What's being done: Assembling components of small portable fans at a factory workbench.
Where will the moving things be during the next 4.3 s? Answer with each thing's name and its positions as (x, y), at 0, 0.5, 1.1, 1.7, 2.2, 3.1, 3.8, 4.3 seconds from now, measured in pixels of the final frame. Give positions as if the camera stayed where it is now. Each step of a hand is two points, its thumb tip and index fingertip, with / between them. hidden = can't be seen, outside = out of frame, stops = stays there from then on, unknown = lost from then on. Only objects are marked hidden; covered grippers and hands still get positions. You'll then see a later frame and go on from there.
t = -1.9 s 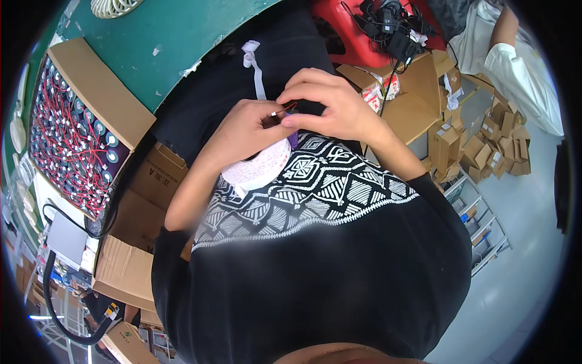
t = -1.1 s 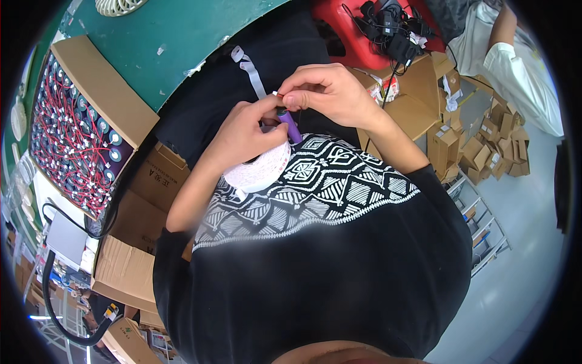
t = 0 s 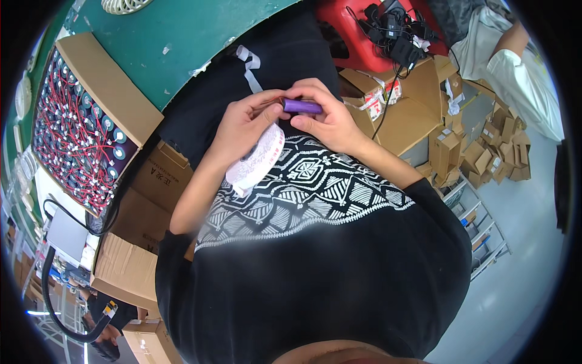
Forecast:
white double-sided tape roll: (257, 158) (254, 159) (257, 161) (259, 165) (236, 146) (242, 121) (237, 115) (241, 114)
purple battery with wire lead: (302, 106) (297, 102) (293, 111) (300, 129) (292, 97) (286, 112) (282, 115) (280, 117)
left hand: (280, 106)/(285, 92) (272, 108)/(278, 113) (276, 116)/(279, 115) (287, 130)/(285, 125) (212, 130)/(223, 93) (267, 153)/(213, 89) (254, 126)/(215, 87) (262, 138)/(228, 82)
right hand: (294, 116)/(285, 96) (297, 109)/(291, 92) (294, 117)/(286, 100) (301, 138)/(277, 126) (292, 105)/(279, 91) (285, 118)/(274, 104) (282, 116)/(279, 110) (280, 118)/(277, 112)

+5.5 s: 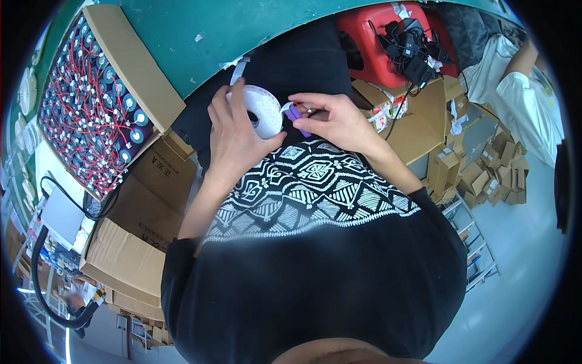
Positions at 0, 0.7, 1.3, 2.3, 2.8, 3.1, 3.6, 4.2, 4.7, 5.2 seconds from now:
white double-sided tape roll: (256, 112) (264, 104) (269, 98) (261, 98) (261, 100) (259, 104) (260, 107) (268, 110) (276, 116) (269, 109)
purple battery with wire lead: (297, 119) (302, 106) (302, 97) (312, 105) (298, 102) (301, 112) (302, 115) (306, 117) (315, 115) (330, 77)
left hand: (277, 133)/(242, 79) (271, 135)/(243, 69) (285, 135)/(246, 66) (279, 125)/(235, 68) (280, 125)/(238, 71) (274, 128)/(240, 74) (273, 129)/(248, 71) (273, 132)/(255, 82) (273, 139)/(273, 91) (275, 134)/(261, 77)
right hand: (298, 122)/(289, 98) (299, 108)/(287, 84) (303, 98)/(296, 68) (307, 102)/(298, 79) (297, 105)/(293, 78) (299, 115)/(298, 83) (294, 128)/(295, 97) (298, 121)/(299, 107) (316, 109)/(316, 94) (328, 84)/(327, 56)

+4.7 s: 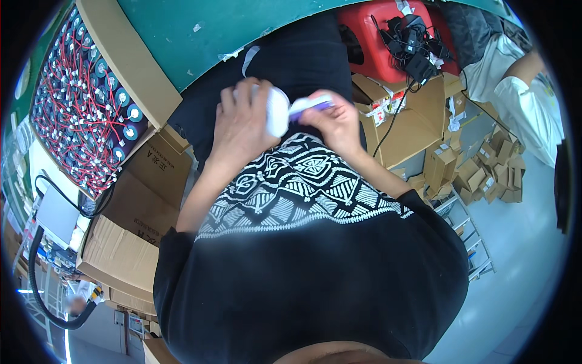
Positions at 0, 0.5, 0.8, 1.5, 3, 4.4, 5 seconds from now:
white double-sided tape roll: (271, 110) (263, 103) (265, 104) (307, 55) (295, 43) (330, 5) (329, 9)
purple battery with wire lead: (310, 109) (326, 71) (330, 79) hidden outside outside outside
left hand: (268, 133)/(267, 85) (269, 128)/(256, 70) (271, 133)/(260, 67) (319, 90)/outside (310, 79)/outside (332, 44)/outside unknown
right hand: (312, 104)/(312, 87) (325, 78)/(324, 49) (327, 91)/(323, 53) unknown

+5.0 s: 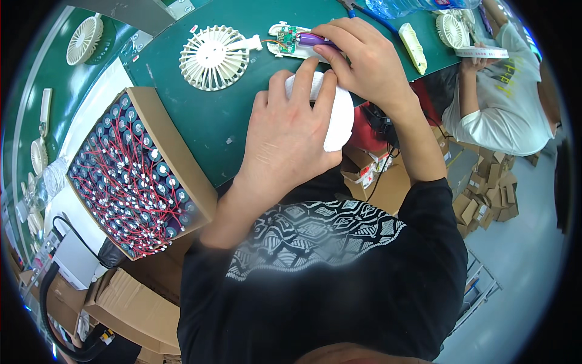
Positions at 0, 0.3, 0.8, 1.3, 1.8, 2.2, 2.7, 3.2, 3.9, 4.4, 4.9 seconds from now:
white double-sided tape roll: (324, 109) (323, 110) (319, 109) (317, 114) (310, 111) (307, 111) (307, 115) (308, 116) (306, 115) (293, 191) (247, 185)
purple battery with wire lead: (316, 39) (311, 39) (308, 43) (306, 49) (303, 47) (300, 57) (300, 61) (301, 61) (301, 61) (295, 51) (342, 17)
white portable fan with open handle: (231, 53) (231, 53) (231, 53) (230, 65) (224, 71) (221, 69) (219, 74) (218, 75) (219, 75) (223, 66) (276, 21)
right hand: (319, 47)/(316, 32) (316, 51)/(315, 36) (315, 54)/(307, 35) (319, 61)/(300, 40) (325, 56)/(317, 28) (320, 64)/(313, 41) (321, 65)/(314, 42) (324, 69)/(317, 48) (325, 75)/(318, 45) (307, 67)/(296, 33) (331, 33)/(331, 2)

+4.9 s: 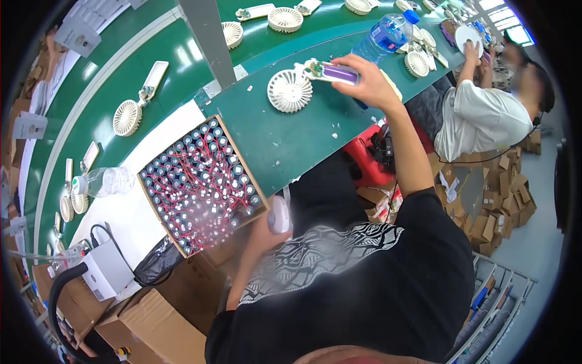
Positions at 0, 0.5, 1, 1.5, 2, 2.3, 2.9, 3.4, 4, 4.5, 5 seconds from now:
white double-sided tape roll: (279, 216) (276, 207) (258, 200) hidden hidden hidden hidden hidden (281, 194) (297, 213) (288, 221)
purple battery with wire lead: (340, 74) hidden hidden hidden hidden outside stops
white portable fan with open handle: (300, 81) (302, 96) (291, 101) (268, 33) outside outside stops
white portable fan with open handle: (234, 30) (234, 30) (234, 30) (234, 30) (234, 30) (234, 30) (261, 20) (236, 21) (277, 105) (253, 106) (253, 106)
left hand: (289, 234)/(273, 195) (283, 227)/(266, 190) (268, 209)/(253, 184) unknown
right hand: (335, 86)/(332, 63) (306, 115)/(303, 87) (292, 111)/(295, 101) (302, 54)/(304, 47) (233, 6)/outside (272, 7)/outside (264, 34)/(255, 18) (250, 31)/(259, 17) (292, 117)/(293, 91) (259, 146)/(253, 132) (247, 209)/(251, 205)

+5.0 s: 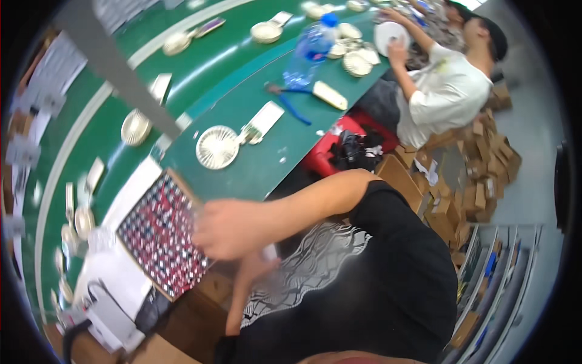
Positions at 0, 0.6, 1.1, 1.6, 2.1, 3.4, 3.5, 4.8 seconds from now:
white double-sided tape roll: (269, 250) (267, 244) (270, 243) (277, 246) (278, 246) (259, 234) (259, 235) (274, 233)
purple battery with wire lead: hidden (209, 241) (299, 200) (296, 207) (299, 207) (295, 231) (296, 230) (306, 221)
left hand: (281, 260)/(265, 227) (279, 258)/(254, 216) (285, 268)/(260, 213) (289, 273)/(263, 219) (289, 276)/(264, 216) (282, 240)/(229, 224) (284, 242)/(229, 224) (294, 246)/(248, 215)
right hand: (220, 246)/(223, 242) (210, 245)/(199, 244) (305, 201)/(287, 197) (297, 199)/(282, 198) (297, 204)/(282, 200) (285, 244)/(282, 230) (287, 243)/(284, 229) (296, 226)/(294, 212)

